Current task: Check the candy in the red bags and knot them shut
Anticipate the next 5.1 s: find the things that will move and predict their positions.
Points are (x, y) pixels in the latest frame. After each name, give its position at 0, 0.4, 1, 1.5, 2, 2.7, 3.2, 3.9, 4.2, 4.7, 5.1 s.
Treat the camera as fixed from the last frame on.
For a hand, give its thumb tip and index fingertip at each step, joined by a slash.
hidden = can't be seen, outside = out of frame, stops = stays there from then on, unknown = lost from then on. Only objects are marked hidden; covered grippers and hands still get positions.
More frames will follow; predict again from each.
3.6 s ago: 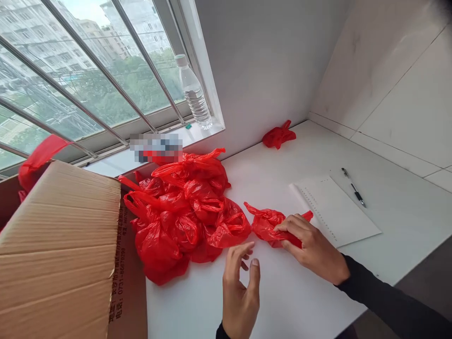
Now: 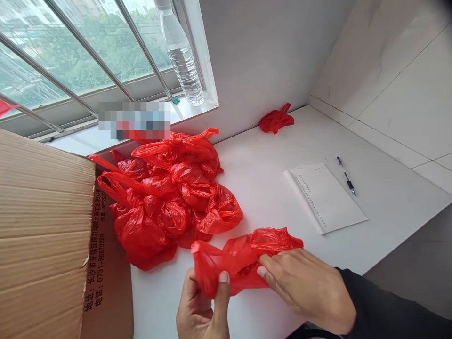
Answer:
red plastic bag of candy: (246, 261) (251, 260) (251, 257) (259, 262) (258, 260) (251, 266) (260, 259) (258, 267) (258, 270) (264, 270) (262, 270)
left hand: (229, 265)/(216, 268) (232, 271)/(230, 295) (221, 274)/(228, 285) (226, 281)/(212, 265) (242, 283)/(231, 264) (222, 293)/(208, 275) (240, 283)/(233, 264) (237, 290)/(227, 265) (235, 291)/(226, 266) (239, 287)/(231, 264) (240, 290)/(232, 266)
right hand: (262, 266)/(269, 278) (271, 261)/(267, 266) (265, 259)/(258, 260) (297, 255)/(280, 259) (254, 252)/(251, 254) (255, 249)/(259, 253) (270, 251)/(262, 248) (273, 258)/(255, 250) (279, 263)/(262, 256) (287, 260)/(270, 252) (283, 265)/(272, 263)

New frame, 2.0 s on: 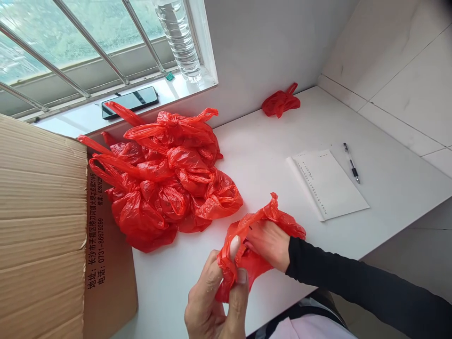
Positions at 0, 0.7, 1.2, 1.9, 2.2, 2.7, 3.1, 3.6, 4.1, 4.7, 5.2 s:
red plastic bag of candy: (256, 245) (249, 251) (257, 244) (255, 252) (255, 254) (261, 254) (260, 254) (260, 255) (265, 254) (267, 269) (281, 316)
left hand: (239, 268)/(228, 249) (218, 276)/(204, 260) (237, 268)/(230, 249) (234, 274)/(224, 250) (232, 275)/(223, 251) (236, 271)/(228, 250) (237, 274)/(229, 252) (235, 273)/(226, 253) (242, 269)/(240, 248) (205, 302)/(227, 276) unknown
right hand: (251, 237)/(249, 239) (252, 234)/(256, 238) (268, 236)/(260, 233) (271, 243)/(252, 235) (276, 247)/(260, 241) (284, 244)/(268, 237) (280, 249)/(269, 247) (272, 251)/(253, 242) (293, 249)/(284, 254) (303, 227)/(294, 223) unknown

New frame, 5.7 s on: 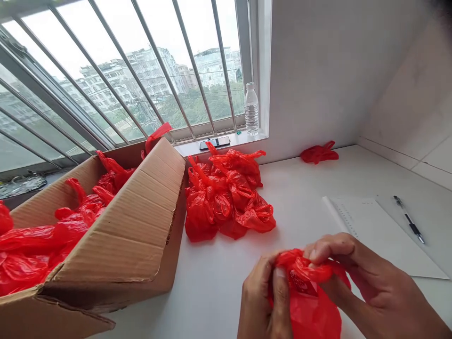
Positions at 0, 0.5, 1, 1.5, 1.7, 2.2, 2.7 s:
red plastic bag of candy: (308, 299) (314, 324) (305, 316) (296, 304) (297, 306) (300, 302) (292, 295)
left hand: (285, 271)/(295, 264) (296, 269)/(303, 291) (296, 273)/(297, 277) (280, 290)/(291, 266) (272, 274)/(282, 261) (271, 281)/(283, 266) (256, 285)/(263, 300)
right hand: (310, 266)/(310, 268) (314, 277)/(297, 261) (307, 316)/(303, 316) (290, 282)/(277, 266) (291, 260)/(273, 244) (294, 253)/(296, 268) (302, 250)/(302, 266)

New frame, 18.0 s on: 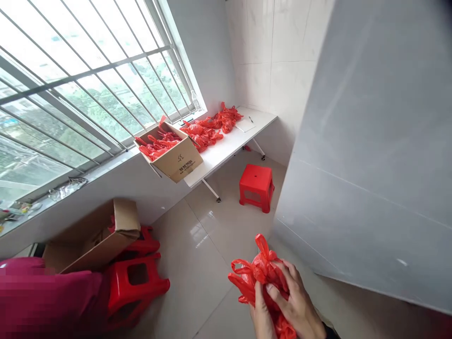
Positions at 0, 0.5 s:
bunch of red plastic bags: (261, 282) (222, 180)
right hand: (271, 284)/(269, 266) (227, 179)/(229, 175)

